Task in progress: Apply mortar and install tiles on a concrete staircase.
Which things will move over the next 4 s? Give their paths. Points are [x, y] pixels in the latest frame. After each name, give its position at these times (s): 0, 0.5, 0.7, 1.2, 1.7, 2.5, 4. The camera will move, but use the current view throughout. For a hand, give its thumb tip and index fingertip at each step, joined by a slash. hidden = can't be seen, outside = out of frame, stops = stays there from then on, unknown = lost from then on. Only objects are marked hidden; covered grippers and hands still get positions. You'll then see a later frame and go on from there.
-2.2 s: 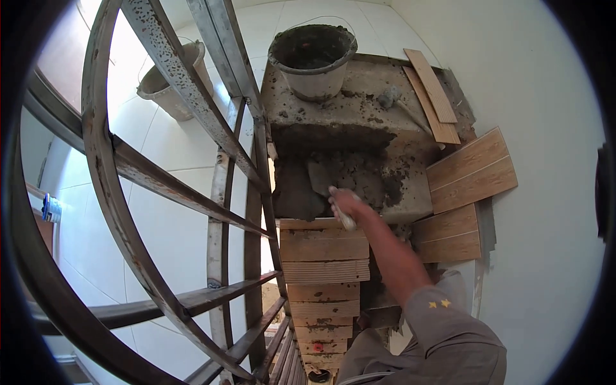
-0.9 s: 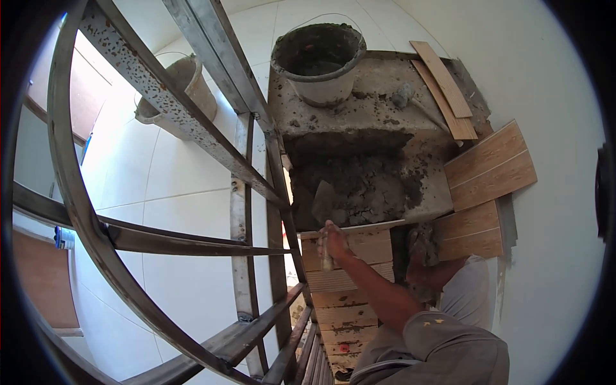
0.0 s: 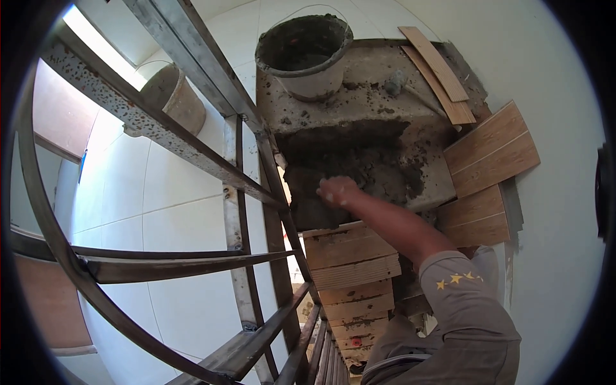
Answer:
metal trowel with wooden handle: [324, 195] [379, 171] [358, 183] [362, 183] [397, 170] [365, 199] [359, 221]
right hand: [320, 193]/[326, 191] [387, 173]/[391, 190] [364, 192]/[374, 201] [370, 194]/[375, 208] [400, 181]/[406, 186] [381, 209]/[379, 221] [372, 234]/[383, 241]

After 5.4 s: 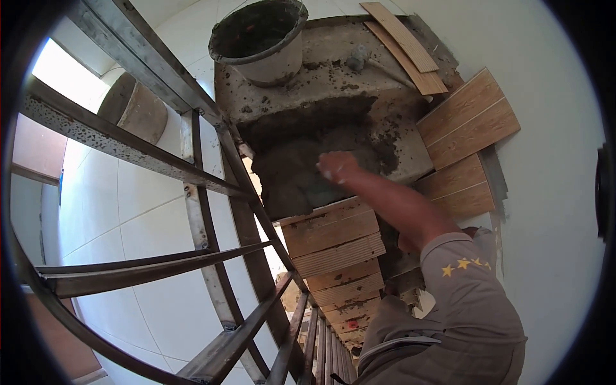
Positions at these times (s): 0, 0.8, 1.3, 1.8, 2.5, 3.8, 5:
metal trowel with wooden handle: [321, 173] [365, 184] [379, 203] [333, 200] [335, 184] [417, 164] [368, 158]
right hand: [322, 167]/[325, 169] [373, 193]/[382, 204] [383, 223]/[383, 229] [349, 210]/[357, 212] [342, 200]/[344, 209] [412, 182]/[417, 182] [370, 189]/[376, 182]

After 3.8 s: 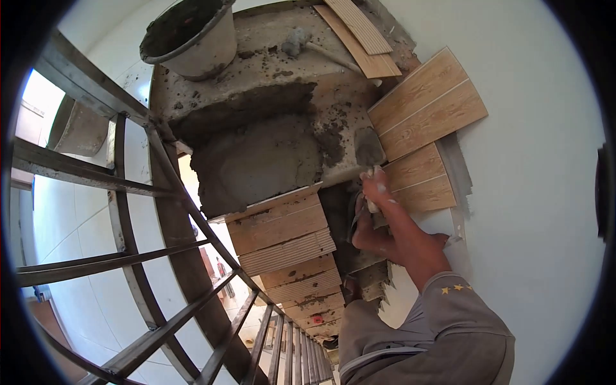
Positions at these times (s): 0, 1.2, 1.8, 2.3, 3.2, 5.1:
metal trowel with wooden handle: [370, 154] [308, 149] [277, 167] [318, 134] [316, 151] [366, 239]
right hand: [362, 174]/[369, 174] [309, 183]/[318, 175] [287, 181]/[289, 192] [332, 137]/[327, 155] [334, 147]/[329, 165] [359, 260]/[366, 254]

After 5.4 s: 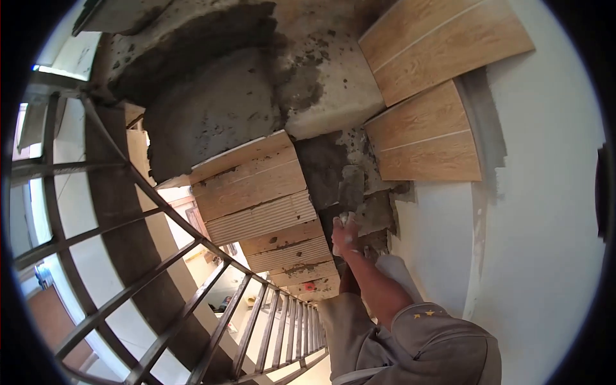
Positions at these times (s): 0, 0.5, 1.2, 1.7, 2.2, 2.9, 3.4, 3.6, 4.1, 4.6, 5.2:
metal trowel with wooden handle: [351, 193] [327, 185] [310, 172] [318, 188] [331, 201] [361, 191] [249, 95] [182, 93] [222, 113] [162, 124] [153, 104]
right hand: [336, 220]/[346, 215] [320, 214]/[329, 206] [313, 204]/[321, 189] [323, 223]/[323, 212] [334, 234]/[336, 230] [364, 225]/[362, 217] [238, 192]/[242, 154] [179, 174]/[189, 145] [235, 127]/[237, 141] [185, 132]/[187, 122] [158, 108]/[158, 100]

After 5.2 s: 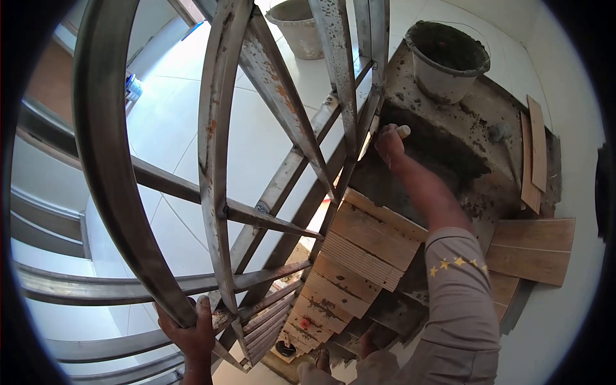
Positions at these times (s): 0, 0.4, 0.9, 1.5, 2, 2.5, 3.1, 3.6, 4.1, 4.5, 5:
metal trowel with wooden handle: [383, 136] [384, 139] [375, 156] [374, 165] [376, 146] [394, 135] [453, 197] [395, 196] [416, 162] [404, 177] [459, 201]
left hand: [205, 299]/[172, 286] [205, 302]/[173, 290] [200, 300]/[164, 285] [201, 298]/[173, 285] [203, 296]/[173, 283] [202, 295]/[180, 287] [223, 295]/[178, 272] [217, 299]/[174, 282] [203, 303]/[169, 292] [206, 297]/[180, 293] [197, 293]/[176, 288]
right hand: [385, 143]/[387, 137] [389, 145]/[390, 143] [396, 163]/[396, 162] [400, 176]/[401, 173] [381, 157]/[384, 153] [393, 142]/[393, 140] [450, 231]/[454, 227] [408, 208]/[414, 210] [429, 173]/[434, 175] [416, 192]/[420, 195] [459, 215]/[459, 223]

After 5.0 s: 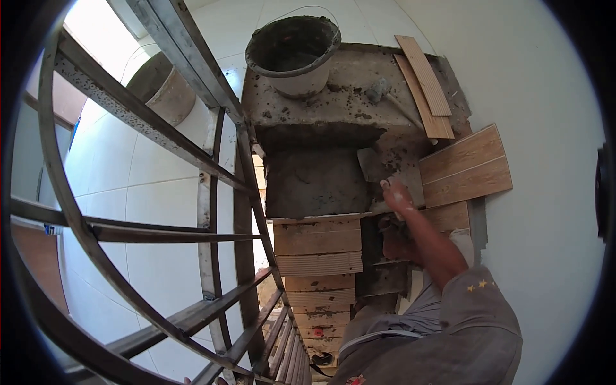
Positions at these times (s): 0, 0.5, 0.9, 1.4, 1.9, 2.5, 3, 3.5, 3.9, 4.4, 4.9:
metal trowel with wooden handle: [373, 169] [294, 192] [363, 175] [319, 193] [323, 202] [296, 196] [315, 212] [302, 216] [359, 201] [310, 221] [310, 222]
left hand: [216, 378]/[201, 383] [222, 379]/[190, 381] [213, 377]/[186, 378] [216, 371]/[189, 370] outside [209, 382]/[188, 384] [206, 379]/[185, 380] [209, 380]/[190, 381] [215, 375]/[197, 376] [224, 373]/[209, 376] [225, 375]/[193, 375]
right hand: [380, 182]/[385, 187] [304, 204]/[310, 207] [361, 191]/[365, 197] [323, 212]/[332, 213] [322, 220]/[327, 221] [306, 213]/[310, 207] [326, 234]/[334, 233] [301, 239]/[306, 240] [362, 228]/[369, 230] [323, 237]/[329, 237] [327, 237]/[330, 237]

